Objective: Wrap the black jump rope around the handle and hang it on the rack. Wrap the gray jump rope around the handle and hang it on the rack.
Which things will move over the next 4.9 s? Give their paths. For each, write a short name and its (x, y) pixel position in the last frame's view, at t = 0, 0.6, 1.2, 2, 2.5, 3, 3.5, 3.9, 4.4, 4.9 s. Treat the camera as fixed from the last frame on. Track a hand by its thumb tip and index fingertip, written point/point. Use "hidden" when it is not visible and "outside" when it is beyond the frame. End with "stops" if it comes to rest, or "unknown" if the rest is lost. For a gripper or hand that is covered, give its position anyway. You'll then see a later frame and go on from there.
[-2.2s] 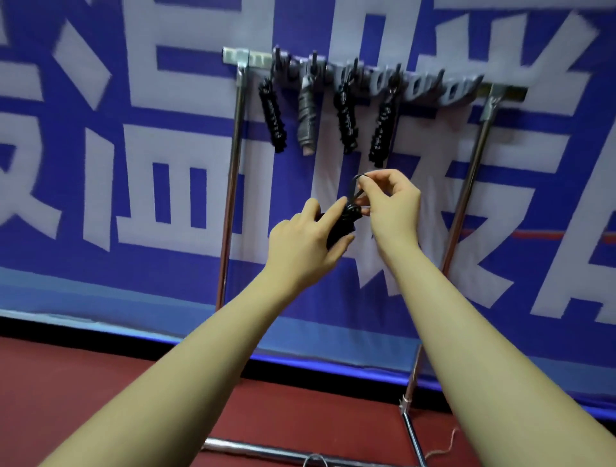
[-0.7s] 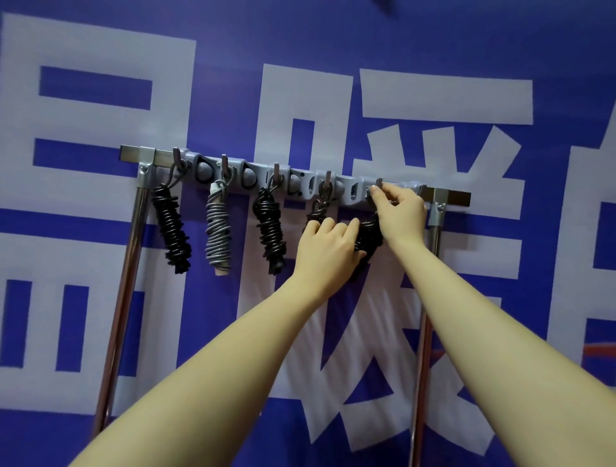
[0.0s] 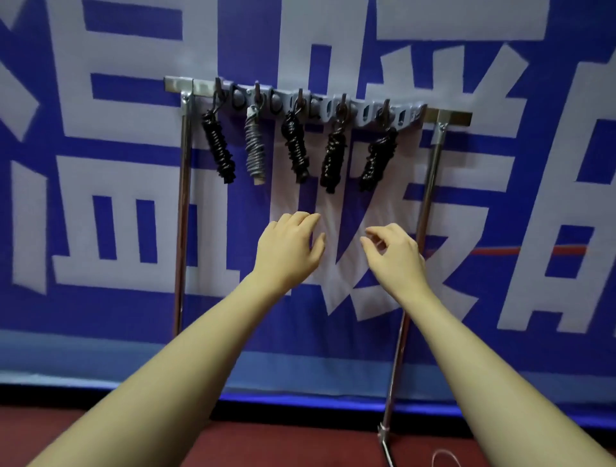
gray jump rope with white handles: (445, 452) (445, 452) (445, 452) (296, 447) (299, 419) (299, 426) (288, 388) (288, 388) (311, 397) (318, 402)
left hand: (323, 229)/(316, 213) (280, 393)/(278, 380) outside (294, 371)/(296, 372) (264, 331)/(277, 338) (311, 389)/(317, 391) (290, 338)/(292, 335) (276, 330)/(277, 328) (282, 339)/(300, 354) (324, 388)/(329, 388)
right hand: (365, 232)/(366, 223) (317, 395)/(318, 395) outside (319, 384)/(299, 407) (321, 346)/(313, 377) (349, 333)/(342, 345) (304, 358)/(291, 370) (299, 369)/(281, 381) (321, 346)/(314, 345) (349, 335)/(349, 331)

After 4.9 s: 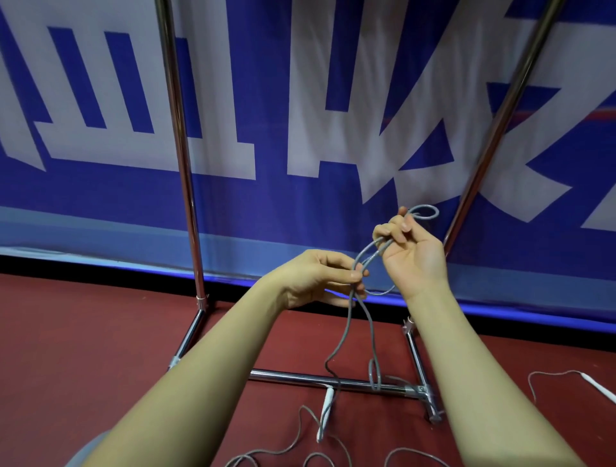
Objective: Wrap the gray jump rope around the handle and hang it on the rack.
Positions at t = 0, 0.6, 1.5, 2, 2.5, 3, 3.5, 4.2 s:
gray jump rope with white handles: (354, 289) (318, 273) (360, 288) (323, 280) (337, 309) (338, 313) (337, 301) (306, 305)
left hand: (359, 276)/(367, 276) (304, 203)/(306, 202) (361, 270)/(372, 271) (308, 220)/(312, 214) (320, 229)/(338, 263) (366, 279)/(376, 292) (351, 260)/(357, 255) (339, 260)/(346, 258)
right hand: (397, 215)/(399, 210) (346, 236)/(307, 271) (420, 214)/(390, 222) (338, 265)/(318, 290) (357, 232)/(350, 227) (394, 216)/(389, 212) (389, 227)/(366, 230) (379, 216)/(363, 214)

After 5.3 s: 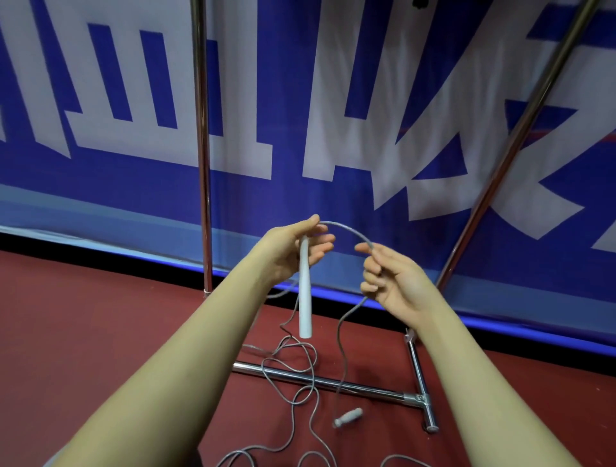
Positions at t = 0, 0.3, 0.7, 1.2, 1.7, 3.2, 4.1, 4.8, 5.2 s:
gray jump rope with white handles: (305, 294) (310, 307) (317, 300) (306, 290) (331, 318) (339, 309) (332, 287) (315, 258) (318, 249)
left hand: (320, 219)/(328, 232) (348, 282)/(354, 285) (345, 247)/(352, 251) (321, 216)/(330, 223) (361, 281)/(364, 294) (362, 271)/(365, 281) (363, 265)/(353, 270) (310, 213)/(311, 224) (298, 203)/(302, 222)
right hand: (366, 252)/(353, 250) (394, 231)/(386, 222) (397, 234)/(373, 237) (339, 275)/(336, 272) (392, 233)/(399, 238) (395, 243)/(390, 255) (385, 229)/(377, 247) (354, 268)/(333, 275) (350, 266)/(352, 259)

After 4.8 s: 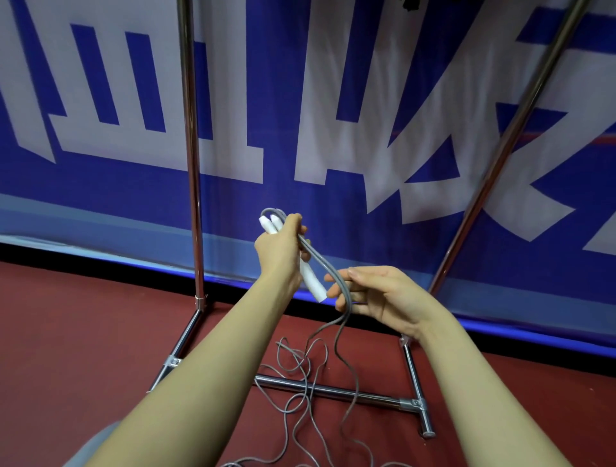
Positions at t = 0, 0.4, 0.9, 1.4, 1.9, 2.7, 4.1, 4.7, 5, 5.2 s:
gray jump rope with white handles: (306, 265) (309, 255) (319, 245) (324, 243) (318, 241) (309, 253) (348, 278) (347, 265) (348, 263) (350, 260)
left hand: (301, 219)/(302, 230) (289, 208)/(293, 228) (292, 203)/(301, 228) (300, 205)/(316, 223) (283, 196)/(299, 218) (261, 207)/(274, 238) (343, 285)/(356, 254) (344, 273)/(360, 240) (345, 266)/(363, 229) (348, 265)/(362, 231)
right hand: (346, 275)/(325, 282) (343, 272)/(345, 265) (351, 258)/(359, 238) (362, 252)/(368, 236) (358, 252)/(357, 242) (346, 268)/(333, 266) (366, 262)/(353, 274) (376, 264)/(367, 259) (385, 256)/(377, 253) (389, 254)/(383, 237)

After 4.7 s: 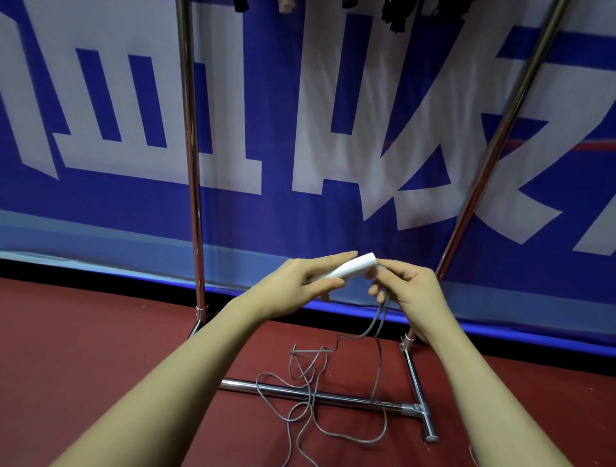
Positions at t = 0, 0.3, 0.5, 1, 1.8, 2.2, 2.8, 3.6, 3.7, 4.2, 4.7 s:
gray jump rope with white handles: (345, 271) (346, 269) (348, 266) (351, 275) (347, 257) (345, 276) (376, 288) (339, 268) (335, 278) (366, 310) (370, 251)
left hand: (342, 278)/(357, 247) (343, 271)/(359, 236) (346, 271)/(358, 238) (348, 291)/(365, 252) (342, 268)/(354, 232) (342, 282)/(360, 250) (368, 298)/(389, 267) (338, 274)/(346, 246) (335, 285)/(346, 257) (356, 317)/(384, 290) (362, 267)/(370, 236)
right hand: (373, 269)/(364, 265) (381, 262)/(373, 259) (385, 259)/(379, 243) (383, 256)/(378, 250) (387, 265)/(387, 262) (382, 269)/(378, 260) (394, 252)/(393, 265) (363, 286)/(351, 282) (361, 287)/(351, 288) (380, 261)/(388, 288) (385, 262)/(379, 268)

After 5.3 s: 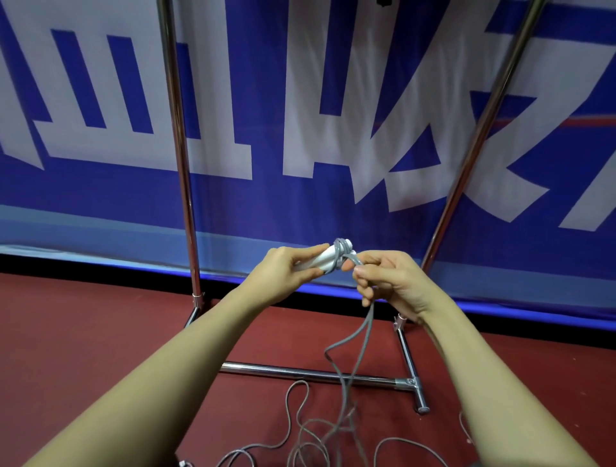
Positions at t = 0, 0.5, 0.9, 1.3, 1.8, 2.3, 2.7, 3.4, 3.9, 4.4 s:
gray jump rope with white handles: (327, 258) (362, 286) (376, 244) (344, 235) (330, 270) (366, 294) (376, 262) (330, 221) (326, 242) (345, 294)
left hand: (322, 269)/(331, 243) (342, 295)/(364, 270) (359, 263)/(378, 232) (338, 247)/(346, 219) (320, 278)/(338, 256) (346, 304)/(374, 278) (359, 276)/(377, 254) (324, 236)/(326, 215) (321, 250)/(321, 236) (332, 295)/(342, 285)
right hand: (352, 273)/(342, 273) (378, 232)/(380, 257) (384, 242)/(380, 248) (353, 263)/(342, 267) (347, 262)/(347, 277) (366, 242)/(379, 270) (369, 249)/(370, 261) (343, 263)/(330, 265) (335, 275)/(332, 285) (358, 243)/(369, 274)

